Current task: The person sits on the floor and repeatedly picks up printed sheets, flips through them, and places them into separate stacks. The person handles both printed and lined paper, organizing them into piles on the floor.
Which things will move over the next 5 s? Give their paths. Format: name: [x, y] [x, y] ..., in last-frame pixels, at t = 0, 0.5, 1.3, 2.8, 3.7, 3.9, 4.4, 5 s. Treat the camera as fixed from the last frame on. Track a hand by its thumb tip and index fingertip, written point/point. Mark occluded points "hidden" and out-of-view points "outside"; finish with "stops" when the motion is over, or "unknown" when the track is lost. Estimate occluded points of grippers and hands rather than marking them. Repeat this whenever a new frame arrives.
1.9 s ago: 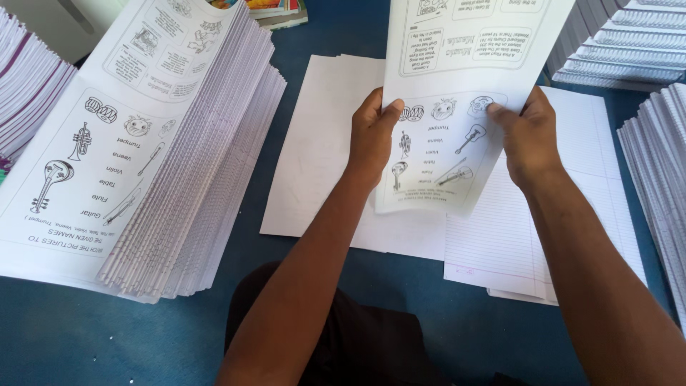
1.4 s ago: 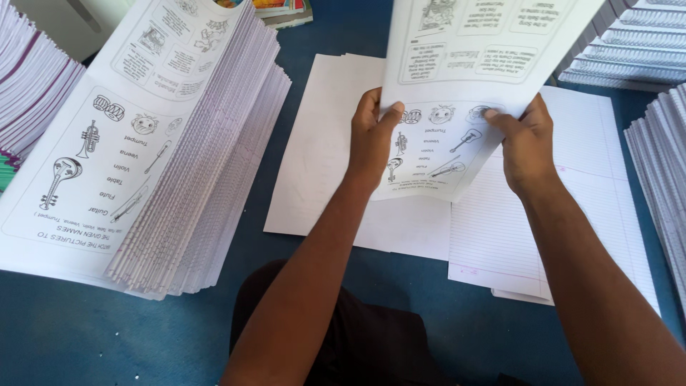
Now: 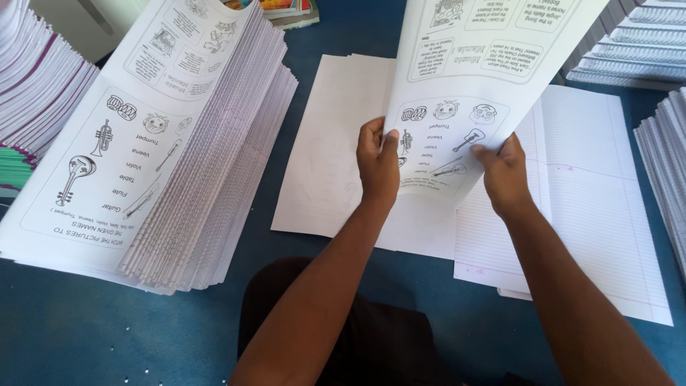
folded booklet with printed instrument worksheet cover: [463, 90] [454, 77] [309, 26] [161, 97] [157, 109] [171, 96] stops
left hand: [394, 133]/[394, 123] [392, 137]/[393, 135] [242, 49]/[241, 43] [89, 115]/[61, 100] [167, 115]/[112, 56] [230, 109]/[201, 58] [372, 148]/[364, 111] [455, 211]/[439, 194]
right hand: [476, 147]/[479, 128] [467, 159]/[470, 144] [331, 110]/[336, 87] [146, 171]/[182, 142] [192, 148]/[224, 117] [256, 140]/[279, 113] [416, 164]/[431, 146] [508, 248]/[521, 230]

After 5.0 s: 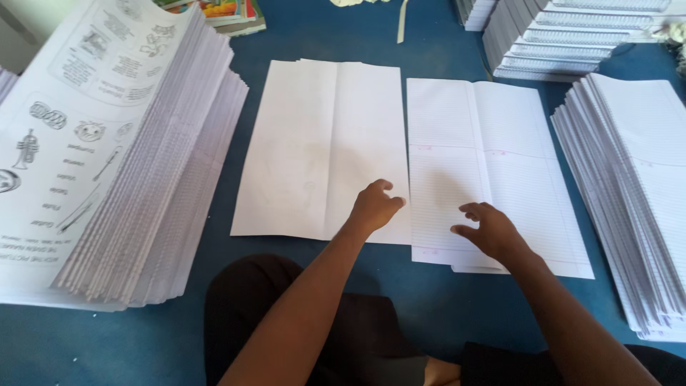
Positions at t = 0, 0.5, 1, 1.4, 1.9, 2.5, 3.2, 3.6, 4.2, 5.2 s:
folded bundle of lined pages: [659, 166] [659, 166] [659, 166] [659, 166] [659, 166] [659, 166] [659, 166] [659, 166] [679, 170] [642, 133]
left hand: [403, 201]/[388, 187] [407, 218]/[391, 208] [420, 234]/[420, 240] [423, 232]/[422, 236] [420, 212]/[416, 223] [430, 215]/[424, 226] [426, 220]/[425, 227] [425, 220]/[425, 227] [414, 212]/[416, 222] [407, 208]/[400, 208]
right hand: [454, 231]/[464, 213] [448, 270]/[452, 237] [448, 268]/[451, 245] [456, 252]/[457, 246] [456, 249]/[465, 252] [453, 254]/[467, 257] [601, 209]/[626, 196] [616, 232]/outside [633, 222]/[662, 223] [683, 176]/outside

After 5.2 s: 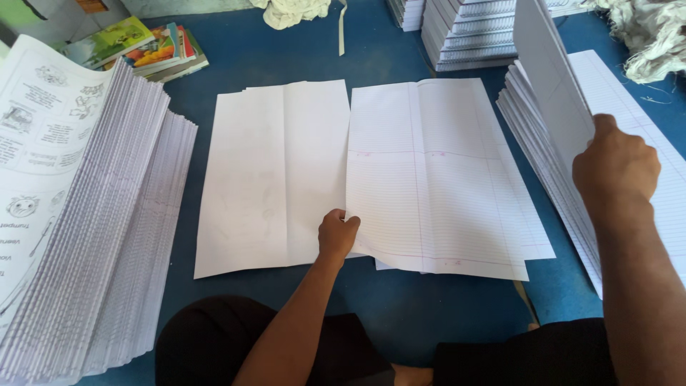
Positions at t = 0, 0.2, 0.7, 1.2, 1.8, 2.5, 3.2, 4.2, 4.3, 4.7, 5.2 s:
single creased lined sheet: [427, 161] [423, 161] [409, 163] [409, 164] [409, 163] [409, 157] [454, 159] stops
folded bundle of lined pages: [561, 113] [539, 136] [466, 151] [463, 157] [460, 161] [463, 161] hidden hidden hidden hidden hidden
left hand: [355, 221]/[351, 221] [352, 217]/[347, 217] [350, 217]/[348, 213] [348, 219]/[348, 213] [353, 217]/[356, 213] [408, 200]/[407, 199] [426, 239]/[429, 230] [418, 230]/[418, 230] [419, 229]/[419, 228] [420, 228]/[417, 226] [412, 224]/[408, 226]
right hand: [599, 150]/[606, 127] [571, 136]/[588, 107] [498, 159]/[516, 144] [492, 179]/[511, 166] [494, 192]/[513, 177] [492, 194]/[506, 179] [519, 170]/[502, 193] [482, 202]/[496, 211] [481, 201]/[496, 212] [482, 200]/[497, 212] [480, 197]/[485, 187]

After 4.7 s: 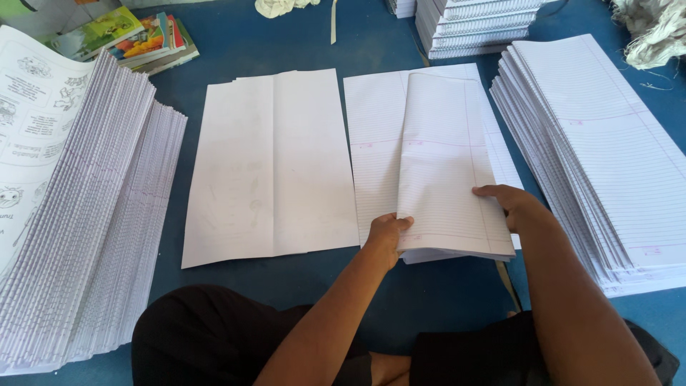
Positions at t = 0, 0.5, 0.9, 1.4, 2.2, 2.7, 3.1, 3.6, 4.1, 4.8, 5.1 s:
single creased lined sheet: [446, 154] [443, 150] [425, 132] [356, 131] [314, 152] [314, 151] [314, 152] [313, 153] [313, 153] [301, 142] [290, 141]
printed instrument worksheet with blank back: [273, 161] [273, 161] [273, 161] [273, 161] [255, 165] [253, 163] [253, 165] [253, 165] [251, 164] [252, 158] [250, 149]
left hand: [411, 218]/[409, 217] [403, 215]/[400, 216] [343, 193]/[342, 196] [221, 199]/[219, 203] [180, 227]/[160, 228] [169, 225]/[156, 226] [167, 228]/[158, 227] [166, 229]/[160, 229] [174, 220]/[164, 223] [195, 185]/[187, 197] [210, 178]/[213, 180]
right hand: [474, 190]/[490, 202] [471, 187]/[478, 177] [455, 172]/[463, 161] [383, 176]/[388, 163] [343, 190]/[349, 177] [343, 193]/[348, 181] [344, 194]/[350, 184] [343, 194]/[350, 184] [343, 195]/[349, 184] [332, 176]/[336, 165] [321, 172]/[326, 160]

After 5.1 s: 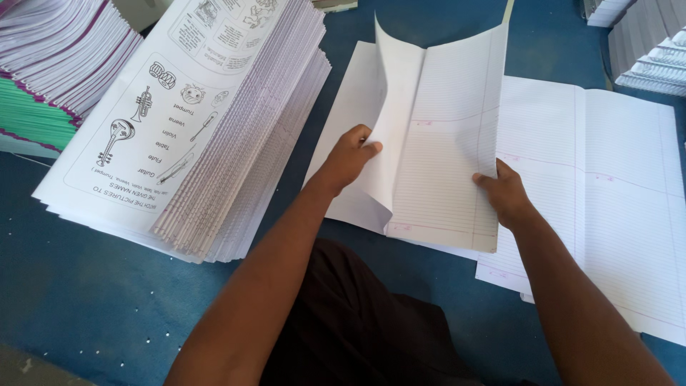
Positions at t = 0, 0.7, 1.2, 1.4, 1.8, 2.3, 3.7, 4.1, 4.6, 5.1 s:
single creased lined sheet: [452, 132] [467, 200] hidden hidden hidden hidden hidden hidden hidden hidden
printed instrument worksheet with blank back: [394, 123] [444, 125] [455, 135] [455, 136] [453, 135] [460, 133] [485, 105] [513, 84] [527, 88] [531, 106]
left hand: [379, 146]/[377, 148] [442, 181]/[437, 184] [475, 190]/[461, 205] [468, 179]/[460, 194] [397, 169]/[392, 173] [416, 160]/[415, 164] [433, 134]/[433, 128] [448, 121]/[452, 109] [452, 117]/[459, 107] [450, 129]/[455, 119]
right hand: [476, 175]/[480, 164] [473, 177]/[476, 170] [486, 163]/[473, 174] [472, 187]/[470, 181] [478, 181]/[475, 178] [487, 173]/[489, 179] [519, 186]/[516, 172] [537, 160]/[548, 134] [568, 116]/[578, 93] [562, 130]/[574, 109]

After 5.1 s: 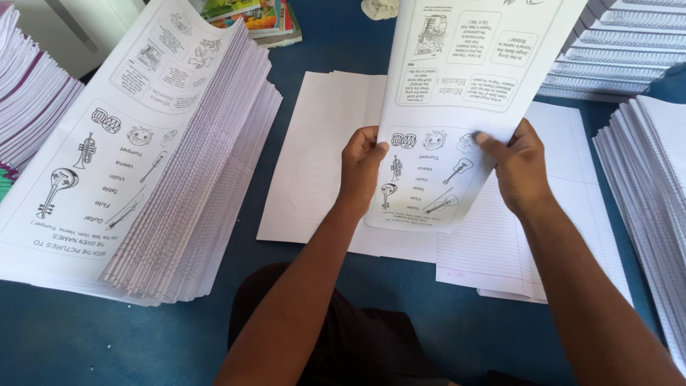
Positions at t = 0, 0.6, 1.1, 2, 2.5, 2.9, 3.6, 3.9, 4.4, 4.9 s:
printed instrument worksheet with blank back: [452, 118] [457, 121] [461, 119] [465, 124] [434, 63] [353, 14] [137, 59] [107, 92] [108, 108] [109, 111]
left hand: [386, 144]/[390, 135] [391, 144]/[394, 132] [393, 148]/[393, 137] [399, 162]/[402, 160] [369, 101]/[368, 99] [289, 26]/[293, 23] [66, 61]/[59, 49] [45, 99]/[31, 87] [46, 103]/[24, 91] [67, 123]/[38, 106]
right hand: [477, 136]/[484, 118] [478, 138]/[487, 112] [479, 139]/[493, 112] [484, 167]/[493, 148] [463, 132]/[473, 109] [383, 124]/[391, 100] [175, 148]/[190, 122] [141, 168]/[154, 145] [126, 186]/[153, 154] [112, 192]/[156, 165]

